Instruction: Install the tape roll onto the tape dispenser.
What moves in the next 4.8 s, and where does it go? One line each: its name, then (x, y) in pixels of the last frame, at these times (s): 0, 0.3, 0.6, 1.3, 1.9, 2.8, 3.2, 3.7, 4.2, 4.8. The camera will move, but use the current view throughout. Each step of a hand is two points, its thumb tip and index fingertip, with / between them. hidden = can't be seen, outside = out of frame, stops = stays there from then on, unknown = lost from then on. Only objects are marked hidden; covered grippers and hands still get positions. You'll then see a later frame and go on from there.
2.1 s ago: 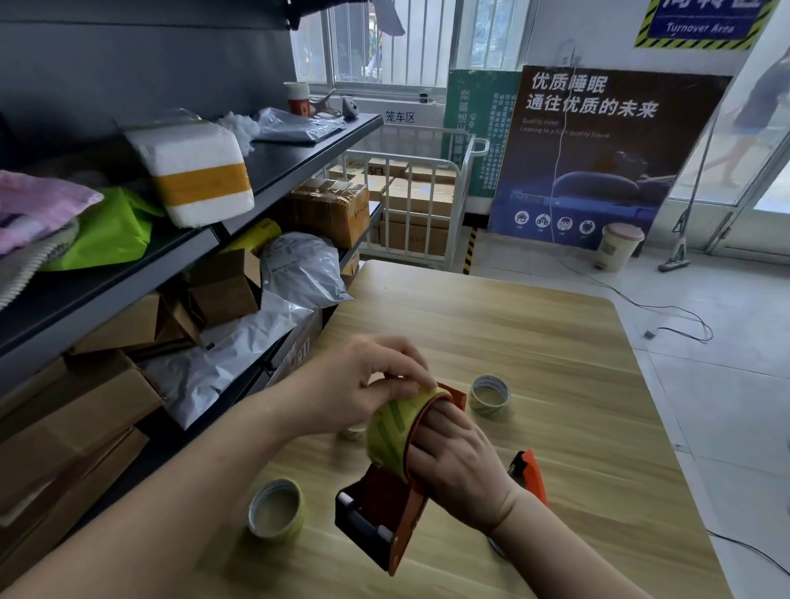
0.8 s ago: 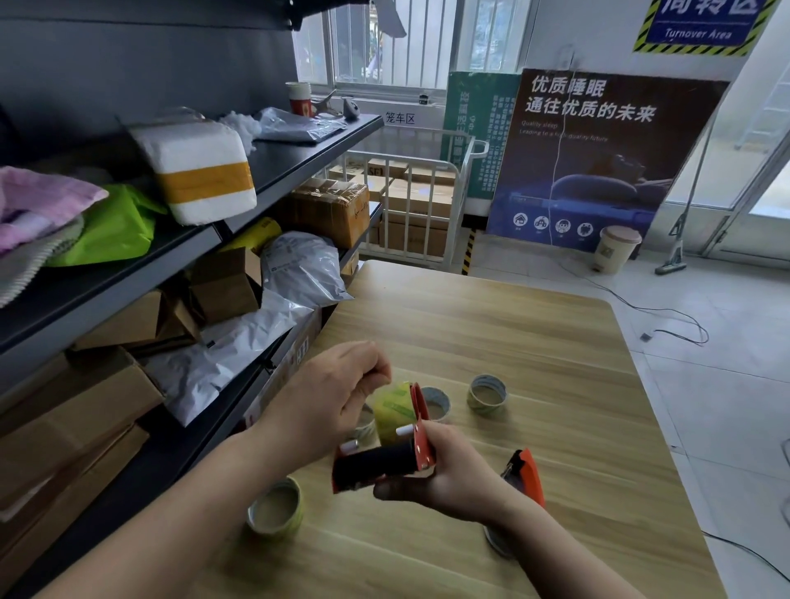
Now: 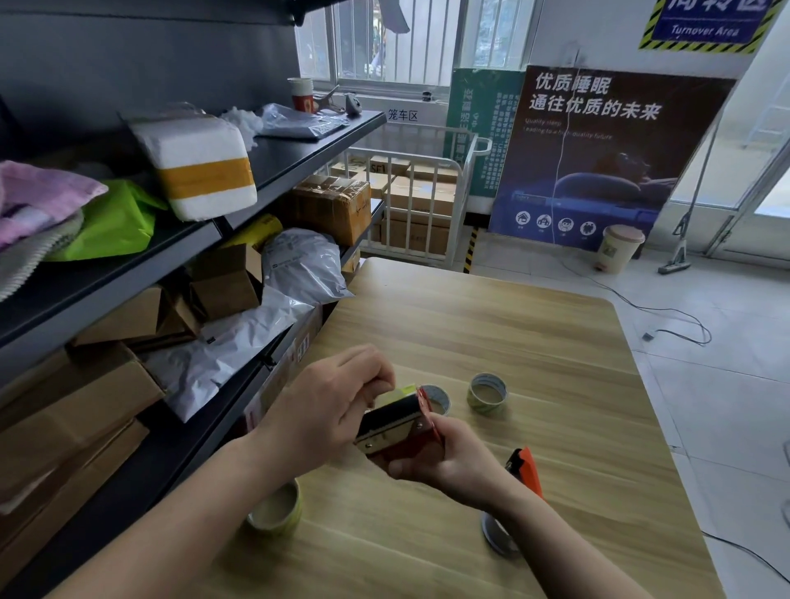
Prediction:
red tape dispenser with yellow tape: (397, 424) (407, 434) (406, 427) (414, 421) (423, 415) (439, 413) (445, 407) (437, 387) (431, 387) (461, 411)
left hand: (384, 379)/(387, 389) (383, 355)/(388, 363) (357, 322)/(362, 330) (371, 305)/(374, 314) (359, 332)/(366, 342) (384, 450)/(385, 461) (365, 400)/(374, 416) (405, 469)/(413, 475) (416, 435)/(423, 443) (440, 475)/(453, 444)
right hand: (389, 467)/(392, 437) (399, 474)/(405, 442) (400, 464)/(403, 440) (397, 460)/(403, 430) (410, 453)/(412, 418) (409, 446)/(407, 426) (419, 437)/(421, 414) (421, 425)/(432, 430) (422, 433)/(417, 421) (473, 397)/(439, 398)

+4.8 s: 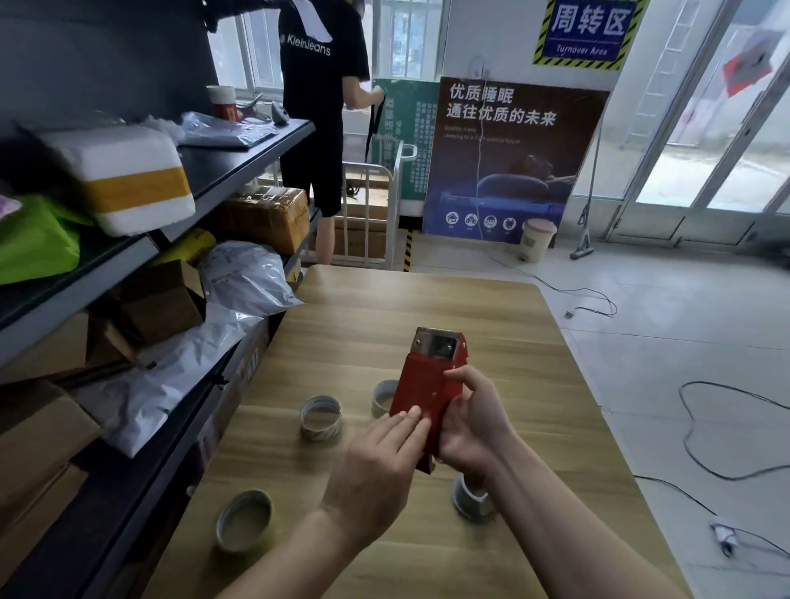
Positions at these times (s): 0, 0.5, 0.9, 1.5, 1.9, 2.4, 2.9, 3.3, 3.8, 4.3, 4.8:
red tape dispenser with yellow tape: (427, 389) (460, 433) (454, 475) (454, 492) (445, 500) (447, 541) (478, 582) outside outside outside outside
left hand: (415, 451)/(423, 421) (488, 538)/(468, 491) outside/(482, 587) outside/(467, 568) (430, 598)/(445, 580) outside/(433, 589) outside outside outside outside outside
right hand: (437, 373)/(405, 382) (497, 424)/(460, 436) (503, 503)/(452, 525) (483, 526)/(439, 533) (390, 571)/(393, 585) (485, 590)/(476, 562) outside outside outside outside outside

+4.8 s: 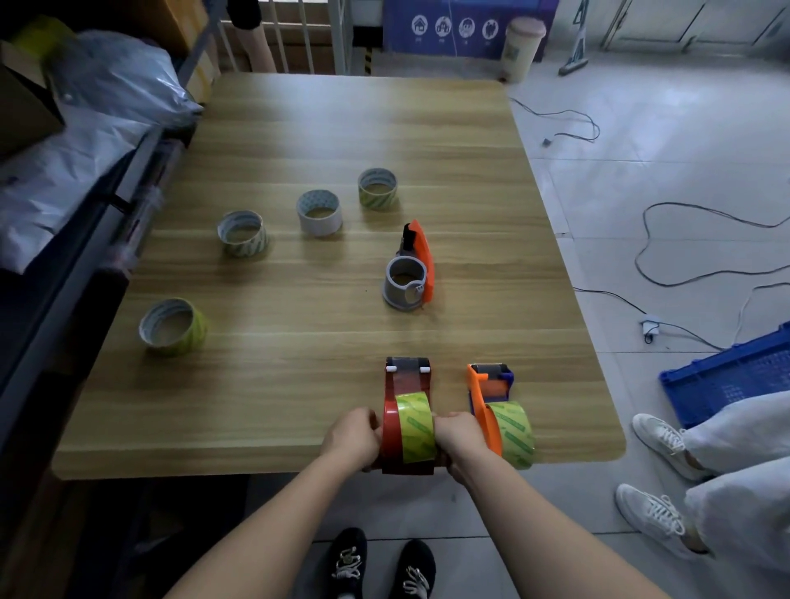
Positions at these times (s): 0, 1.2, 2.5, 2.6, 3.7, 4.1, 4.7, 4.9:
red tape dispenser with yellow tape: (409, 417) (406, 437) (379, 350) stops
orange and grey tape dispenser: (410, 270) (410, 270) (325, 217) (306, 217) (221, 231) (232, 174) (256, 97) (259, 89)
yellow-green tape roll: (173, 326) (173, 326) (173, 326) (173, 326) (191, 320) (230, 225) (238, 167) (239, 158)
left hand: (381, 427)/(378, 440) (332, 386)/(324, 396) (337, 242)/(344, 275) (316, 260)/(327, 275) (207, 324)/(200, 317) (236, 249)/(233, 239) (265, 202)/(251, 182) (266, 186)/(228, 145)
right hand: (431, 418)/(429, 433) (382, 364)/(391, 356) (340, 288)/(334, 289) (321, 276)/(318, 274) (251, 284)/(256, 279) (243, 231)/(262, 226) (261, 165)/(272, 153) (266, 164)/(272, 150)

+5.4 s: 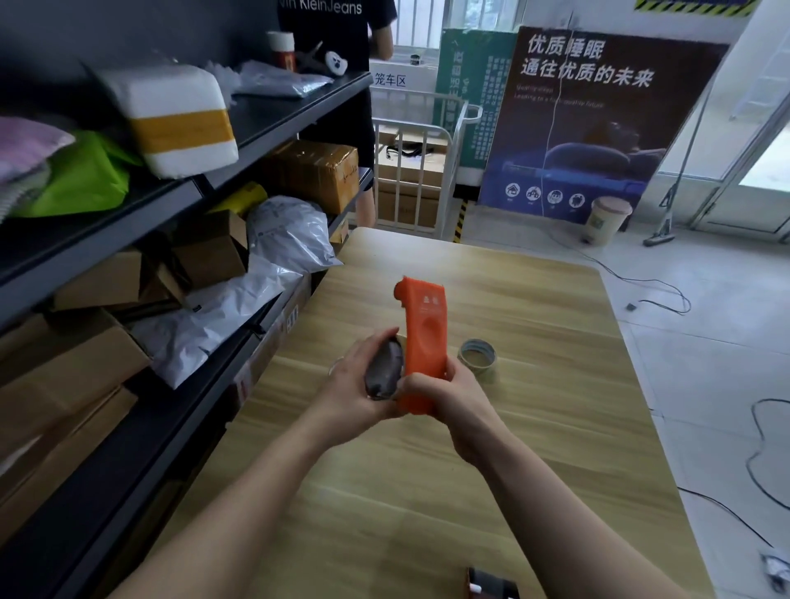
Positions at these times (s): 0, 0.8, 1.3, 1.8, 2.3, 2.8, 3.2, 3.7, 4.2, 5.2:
orange and grey tape dispenser: (420, 343) (437, 337) (436, 343) (439, 361) (426, 381) (408, 391) (412, 399) (423, 407) (414, 402) (420, 383)
yellow-green tape roll: (388, 367) (403, 344) (395, 336) (408, 332) (416, 337) (422, 346) (433, 348) (437, 356) (435, 356) (424, 351)
left hand: (414, 407)/(399, 328) (399, 386)/(394, 321) (417, 371)/(402, 304) (419, 368)/(415, 311) (421, 369)/(417, 312) (425, 352)/(427, 317) (423, 346)/(423, 341) (419, 351)/(418, 359) (424, 363)/(422, 356) (397, 319)/(399, 321)
right hand: (397, 388)/(401, 361) (403, 375)/(403, 360) (398, 404)/(398, 371) (390, 413)/(395, 366) (389, 403)/(396, 372) (391, 410)/(397, 378) (402, 399)/(423, 399) (407, 409)/(427, 402) (401, 419)/(411, 400) (405, 425)/(410, 391)

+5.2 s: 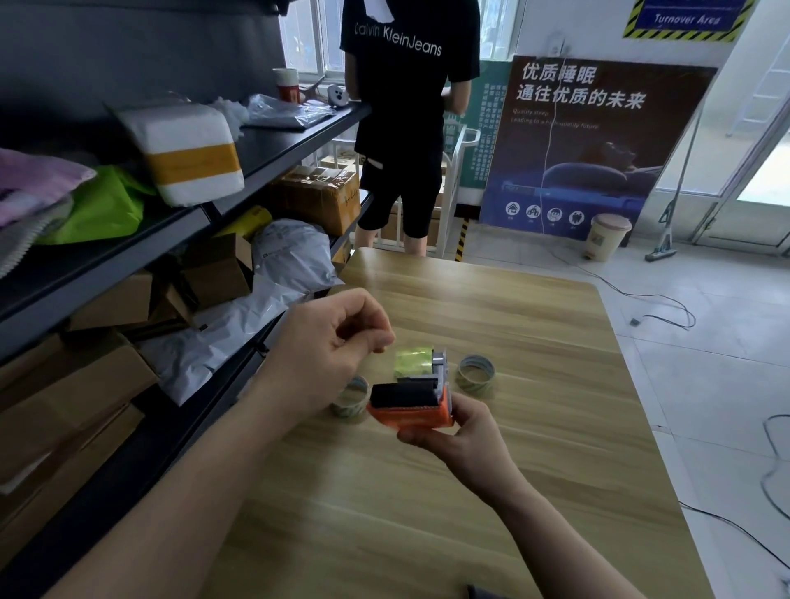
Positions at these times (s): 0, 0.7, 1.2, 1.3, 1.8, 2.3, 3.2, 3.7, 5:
orange and grey tape dispenser: (412, 395) (419, 388) (403, 388) (404, 385) (403, 366) (398, 373) (403, 368) (421, 359) (451, 367)
yellow-green tape roll: (415, 364) (403, 355) (397, 356) (398, 353) (395, 348) (393, 344) (434, 338) (448, 326) hidden
left hand: (387, 334)/(389, 336) (367, 348)/(368, 349) (377, 353)/(374, 354) (375, 345)/(374, 346) (332, 309)/(337, 311) (364, 310)/(364, 315) (312, 310)/(311, 316) (312, 301)/(310, 305) (350, 292)/(347, 292)
right hand: (399, 436)/(403, 403) (389, 425)/(391, 395) (391, 424)/(393, 405) (392, 420)/(396, 406) (389, 400)/(402, 395) (388, 401)/(399, 395) (404, 388)/(437, 391) (421, 387)/(454, 384) (456, 378)/(480, 396)

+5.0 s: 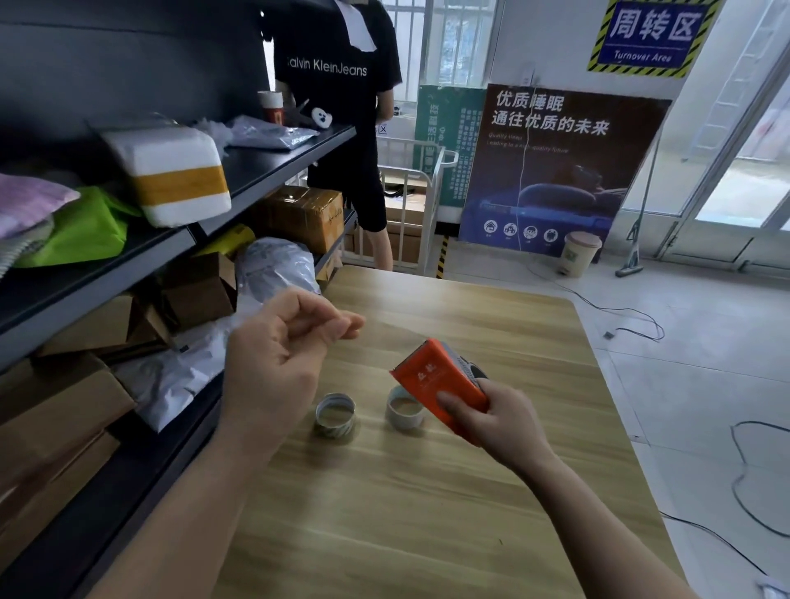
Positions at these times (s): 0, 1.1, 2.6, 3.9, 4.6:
orange and grey tape dispenser: (441, 385) (423, 385) (444, 427) (463, 531) outside
left hand: (344, 316)/(343, 316) (352, 303)/(351, 303) (442, 499)/(449, 507) outside/(433, 597) outside
right hand: (446, 397)/(469, 414) (423, 394)/(437, 416) (443, 435)/(426, 449) (425, 545)/(412, 540) outside

